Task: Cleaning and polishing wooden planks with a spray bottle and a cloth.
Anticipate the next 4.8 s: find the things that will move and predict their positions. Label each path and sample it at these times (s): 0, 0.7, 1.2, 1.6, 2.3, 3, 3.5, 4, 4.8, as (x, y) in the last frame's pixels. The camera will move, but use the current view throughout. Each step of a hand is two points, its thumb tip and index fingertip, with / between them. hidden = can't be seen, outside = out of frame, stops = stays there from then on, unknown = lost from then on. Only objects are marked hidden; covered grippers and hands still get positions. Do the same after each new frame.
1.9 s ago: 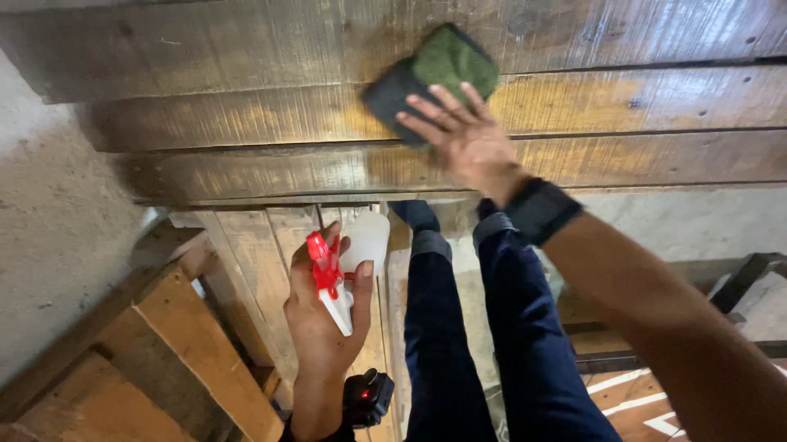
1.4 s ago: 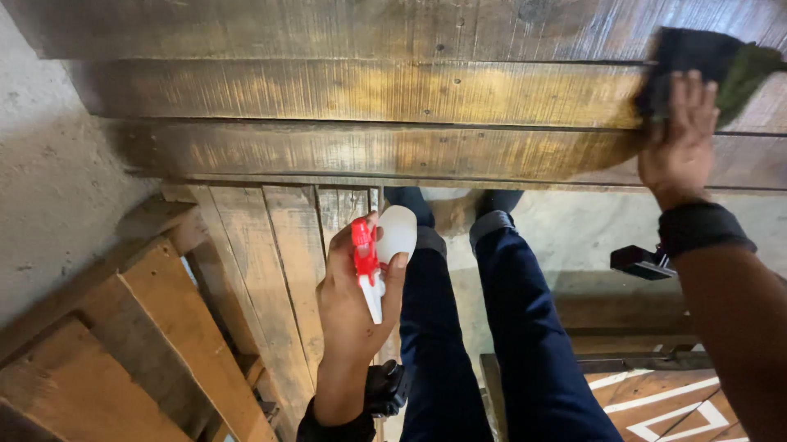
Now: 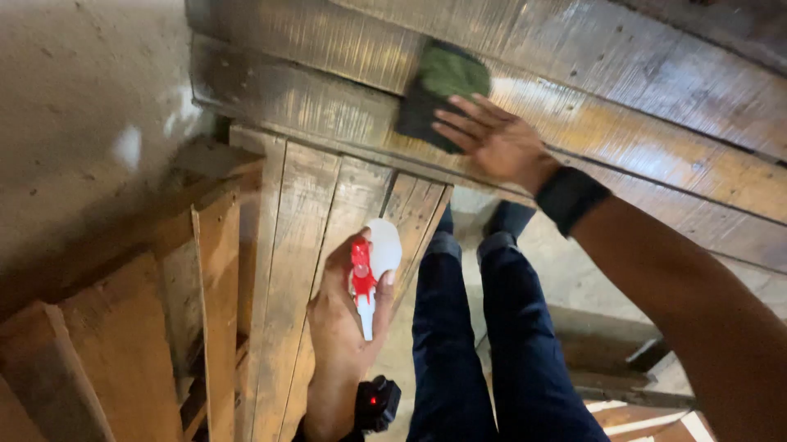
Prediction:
white spray bottle with red nozzle: (373, 266) (528, 197) (539, 190) (495, 155) (462, 152) (464, 196) (517, 215) (553, 218) (400, 244)
green and dark gray cloth: (443, 96) (619, 153) (661, 113) (687, 89) (634, 93) (666, 103) (675, 94) (713, 86) outside
left hand: (391, 274)/(357, 239) (561, 200)/(517, 179) (569, 185)/(524, 176) (511, 138)/(477, 132) (486, 136)/(454, 130) (454, 187)/(438, 178) (533, 211)/(510, 199) (567, 220)/(545, 202) (414, 245)/(375, 218)
right hand: (469, 159)/(445, 124) (623, 178)/(619, 155) (674, 130)/(678, 109) (699, 110)/(706, 85) (648, 110)/(650, 87) (679, 119)/(684, 94) (693, 108)/(698, 87) (739, 97)/(743, 76) (425, 29)/outside

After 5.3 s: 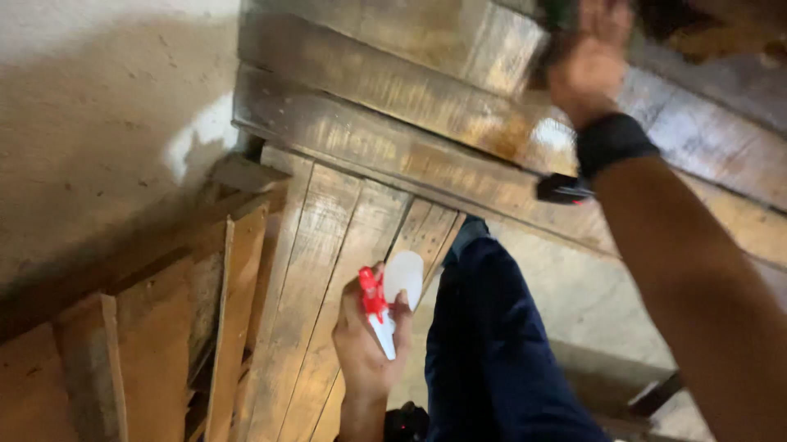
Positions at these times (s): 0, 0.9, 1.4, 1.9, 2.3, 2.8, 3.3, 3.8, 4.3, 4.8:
white spray bottle with red nozzle: (391, 296) (405, 253) (406, 259) (397, 252) (402, 249) (409, 267) (361, 261) (328, 269) (362, 263) (375, 274)
green and dark gray cloth: (566, 22) hidden hidden hidden (519, 90) (610, 122) (392, 78) (295, 69) (482, 200) (547, 226)
left hand: (402, 295)/(370, 269) (416, 259)/(385, 233) (416, 260)/(384, 235) (410, 258)/(378, 232) (417, 256)/(386, 228) (420, 271)/(396, 243) (375, 270)/(345, 238) (344, 272)/(308, 245) (375, 271)/(345, 242) (387, 279)/(360, 253)

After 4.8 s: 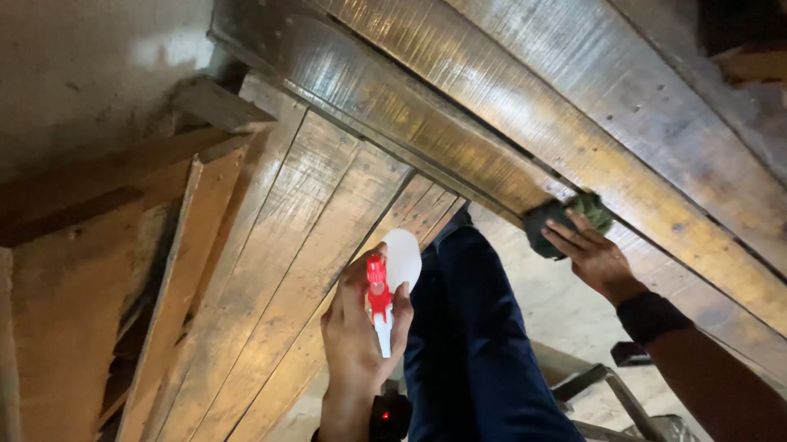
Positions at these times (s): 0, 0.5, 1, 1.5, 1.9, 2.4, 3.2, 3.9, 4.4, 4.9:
white spray bottle with red nozzle: (390, 279) (398, 277) (394, 266) (403, 262) (412, 261) (418, 281) (435, 302) (423, 318) (384, 332) (407, 300)
green and dark gray cloth: (567, 223) (493, 110) (395, 13) (515, 150) (607, 191) (509, 129) (489, 121) (613, 227) (627, 213) (634, 186)
left hand: (403, 285)/(374, 251) (411, 283)/(382, 250) (411, 274)/(378, 239) (420, 272)/(386, 234) (427, 272)/(396, 234) (430, 286)/(402, 249) (445, 309)/(424, 274) (433, 319)/(411, 287) (398, 320)/(365, 296) (417, 286)/(386, 286)
right hand: (543, 235)/(517, 208) (499, 147)/(471, 119) (415, 36)/(364, 4) (516, 188)/(489, 154) (586, 220)/(570, 188) (504, 172)/(487, 126) (494, 165)/(463, 125) (613, 250)/(611, 222) (624, 224)/(629, 205) (643, 196)/(645, 179)

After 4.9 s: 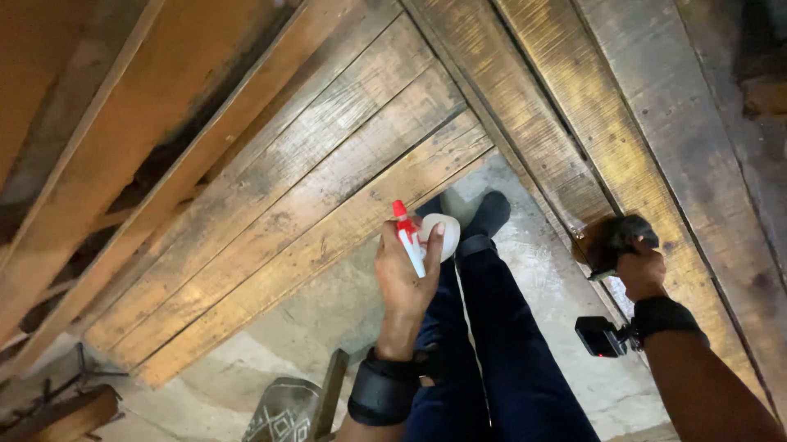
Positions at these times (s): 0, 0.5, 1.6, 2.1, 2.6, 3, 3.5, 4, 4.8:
white spray bottle with red nozzle: (425, 238) (422, 234) (359, 252) (313, 216) (358, 181) (357, 175) (290, 155) (277, 127) (264, 139)
green and dark gray cloth: (617, 242) (605, 231) (573, 245) (583, 215) (540, 121) (499, 81) outside (421, 17) outside
left hand: (439, 228)/(410, 222) (433, 222)/(405, 217) (362, 239)/(345, 242) (312, 203)/(294, 206) (372, 178)/(350, 167) (370, 175)/(354, 168) (308, 151)/(290, 139) (287, 123)/(266, 113) (277, 137)/(251, 121)
right hand: (622, 252)/(628, 240) (604, 245)/(604, 236) (573, 269)/(581, 257) (585, 219)/(590, 209) (543, 134)/(543, 119) (507, 95)/(513, 76) (548, 14)/outside (407, 63)/(385, 24) (463, 25)/outside

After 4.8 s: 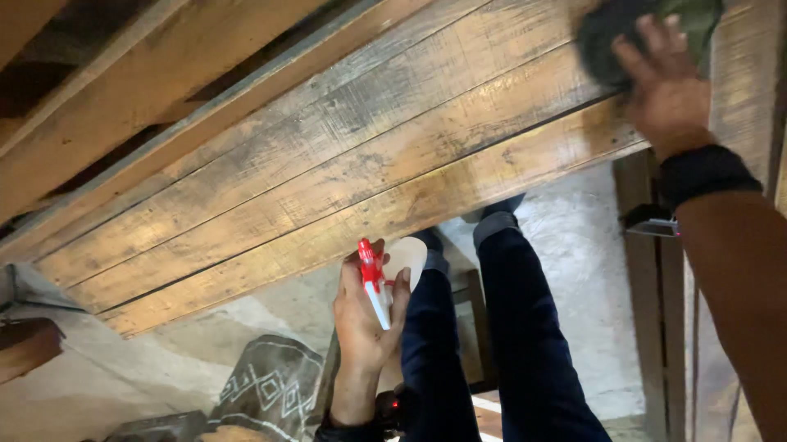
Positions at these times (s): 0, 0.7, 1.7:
white spray bottle with red nozzle: (391, 274) (390, 289) (399, 321)
green and dark gray cloth: (646, 34) (551, 24) (564, 42)
left hand: (408, 273)/(371, 246) (403, 287)/(370, 258) (412, 321)/(378, 293)
right hand: (616, 99)/(604, 59) (519, 57)/(517, 19) (596, 60)/(592, 46)

